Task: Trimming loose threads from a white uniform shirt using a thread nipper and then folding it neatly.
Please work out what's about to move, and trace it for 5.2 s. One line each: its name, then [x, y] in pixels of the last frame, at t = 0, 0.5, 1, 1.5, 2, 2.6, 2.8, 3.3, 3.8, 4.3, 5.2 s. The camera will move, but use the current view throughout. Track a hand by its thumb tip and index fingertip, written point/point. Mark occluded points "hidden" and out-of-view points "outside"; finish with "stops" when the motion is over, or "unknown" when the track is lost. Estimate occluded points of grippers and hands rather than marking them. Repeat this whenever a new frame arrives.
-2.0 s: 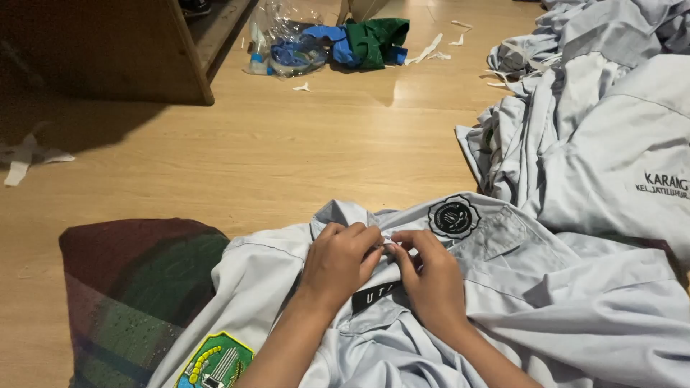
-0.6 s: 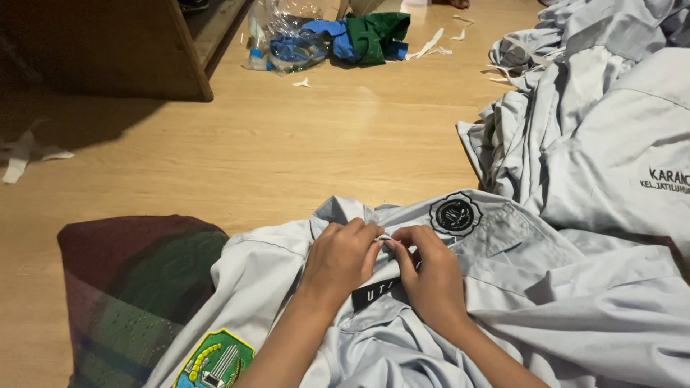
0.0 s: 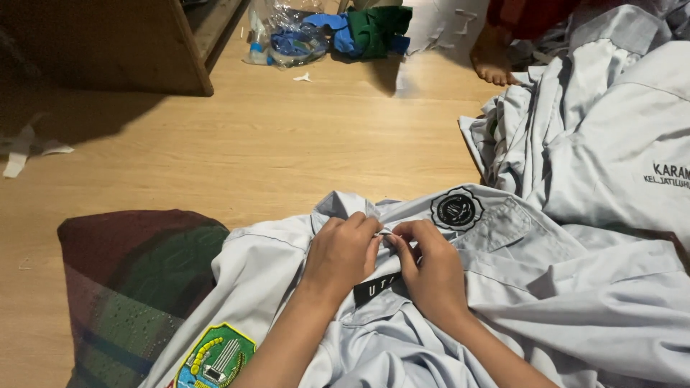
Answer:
left hand: [373, 241]/[377, 227] [373, 241]/[377, 229] [374, 240]/[376, 229] [378, 240]/[376, 229] [387, 236]/[385, 231] [396, 234]/[387, 236] [388, 235]/[382, 234] [388, 242]/[371, 253] [380, 241]/[368, 255] stops
right hand: [395, 243]/[398, 237] [396, 244]/[397, 236] [396, 241]/[395, 235] [392, 244]/[396, 237] [404, 240]/[408, 233] [402, 229]/[388, 221] [392, 235]/[390, 229] [394, 236]/[394, 236] [392, 241]/[388, 241] [396, 235]/[390, 237] [393, 241]/[393, 237]

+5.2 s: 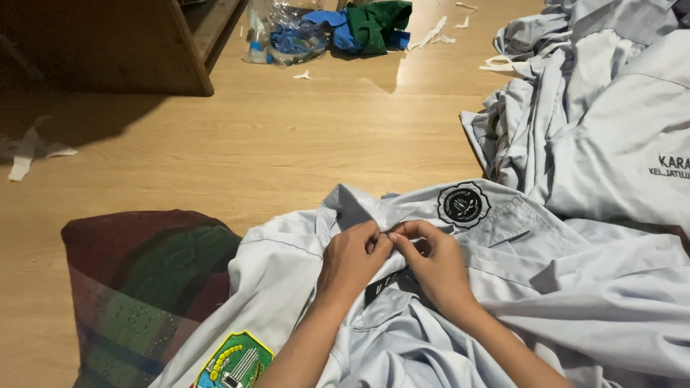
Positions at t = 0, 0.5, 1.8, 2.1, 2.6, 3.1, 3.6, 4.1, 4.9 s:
white uniform shirt with green badge and black name tag: [403, 313] [406, 313] [404, 308] [403, 306] [390, 315] [396, 316] [397, 306] [417, 322] [404, 315]
left hand: [381, 239]/[373, 254] [384, 245]/[376, 249] [362, 200]/[364, 206] [334, 164]/[338, 171] [328, 153]/[313, 159] [319, 150]/[301, 165] [317, 156]/[297, 166] [374, 267]/[373, 259] [375, 263]/[362, 248]
right hand: [394, 240]/[394, 236] [394, 241]/[390, 245] [413, 218]/[413, 206] [404, 248]/[412, 190] [365, 276]/[375, 240] [386, 275]/[398, 252] [454, 259]/[459, 253] [502, 310]/[516, 298] [378, 244]/[374, 243]

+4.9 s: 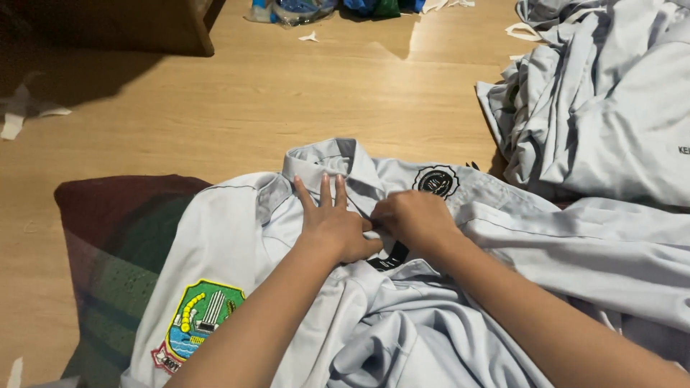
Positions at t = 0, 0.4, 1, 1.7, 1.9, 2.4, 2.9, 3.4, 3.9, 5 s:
left hand: [381, 240]/[367, 224] [357, 208]/[355, 211] [365, 208]/[368, 202] [373, 196]/[371, 192] [372, 195]/[358, 183] [372, 202]/[353, 188] [371, 201]/[384, 195] [378, 203]/[373, 189] [387, 204]/[389, 195] [386, 210]/[380, 193]
right hand: [384, 221]/[380, 219] [393, 220]/[391, 212] [397, 203]/[395, 204] [382, 187]/[383, 187] [390, 198]/[387, 194] [381, 215]/[384, 209] [388, 215]/[390, 205] [394, 214]/[398, 212] [401, 212]/[403, 211] [392, 201]/[393, 207]

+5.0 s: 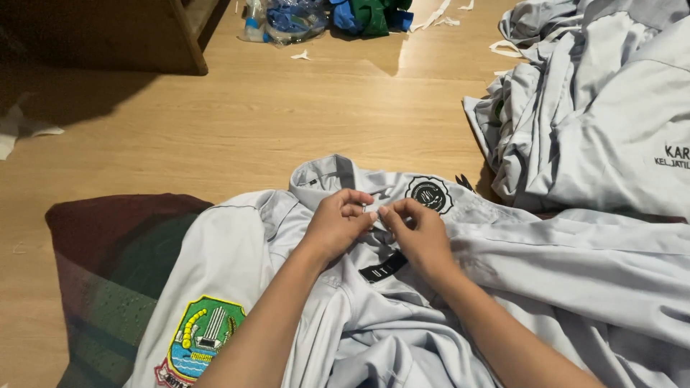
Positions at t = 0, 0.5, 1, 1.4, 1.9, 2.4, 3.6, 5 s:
white uniform shirt with green badge and black name tag: [401, 308] [400, 308] [401, 308] [397, 286] [390, 289] [393, 293] [399, 292] [402, 292]
left hand: [377, 220]/[371, 203] [377, 223]/[375, 204] [370, 204]/[371, 187] [343, 153]/[347, 142] [345, 232]/[347, 185] [353, 213]/[349, 196] [384, 225]/[383, 219] [384, 223]/[381, 213]
right hand: [383, 210]/[384, 216] [389, 212]/[388, 222] [383, 210]/[387, 211] [400, 200]/[412, 188] [410, 202]/[410, 203] [406, 239]/[403, 233] [398, 219]/[399, 218] [390, 233]/[393, 223]

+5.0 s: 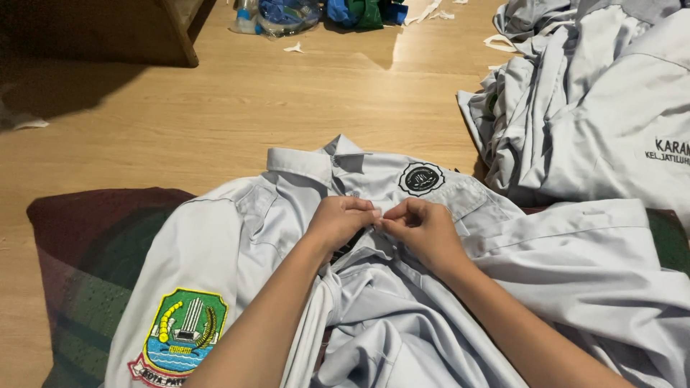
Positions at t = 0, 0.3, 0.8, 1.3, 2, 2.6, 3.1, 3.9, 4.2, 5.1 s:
white uniform shirt with green badge and black name tag: [395, 289] [394, 289] [393, 288] [394, 290] [394, 288] [395, 289] [396, 290] [397, 283] [387, 265] [384, 282]
left hand: [376, 218]/[373, 209] [376, 219]/[372, 210] [378, 231]/[376, 211] [378, 227]/[360, 204] [379, 213]/[376, 221] [378, 216]/[377, 217] [382, 224]/[375, 223] [374, 195]/[374, 197] [315, 123]/[317, 125] [349, 204]/[349, 198]
right hand: [383, 229]/[386, 219] [385, 225]/[389, 216] [390, 228]/[392, 222] [385, 231]/[390, 224] [386, 225]/[389, 220] [389, 217]/[391, 214] [390, 215]/[393, 220] [390, 206]/[392, 217] [400, 190]/[400, 163] [391, 226]/[393, 214]

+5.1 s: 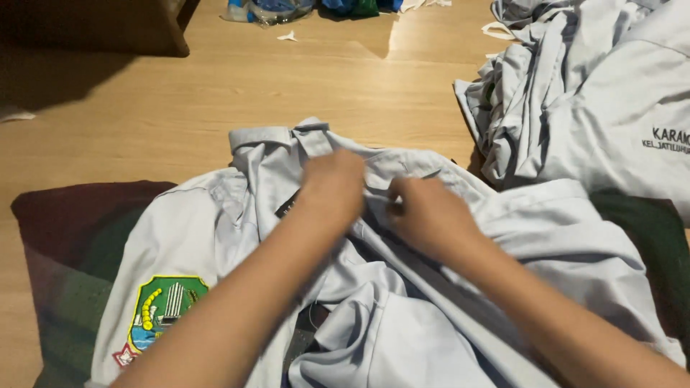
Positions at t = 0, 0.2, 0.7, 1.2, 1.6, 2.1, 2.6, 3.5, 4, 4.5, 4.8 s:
left hand: [347, 196]/[348, 189] [348, 242]/[359, 229] [350, 225]/[356, 204] [360, 233]/[364, 205] [378, 225]/[382, 213] [385, 215]/[383, 211] [385, 223]/[383, 217] [381, 221]/[381, 216] [387, 224]/[383, 215] [385, 218]/[378, 201] [386, 219]/[386, 185]
right hand: [391, 218]/[392, 206] [388, 240]/[390, 239] [392, 268]/[403, 250] [441, 234]/[423, 217] [390, 233]/[389, 215] [409, 208]/[406, 210] [398, 217]/[398, 217] [389, 227]/[394, 216] stops

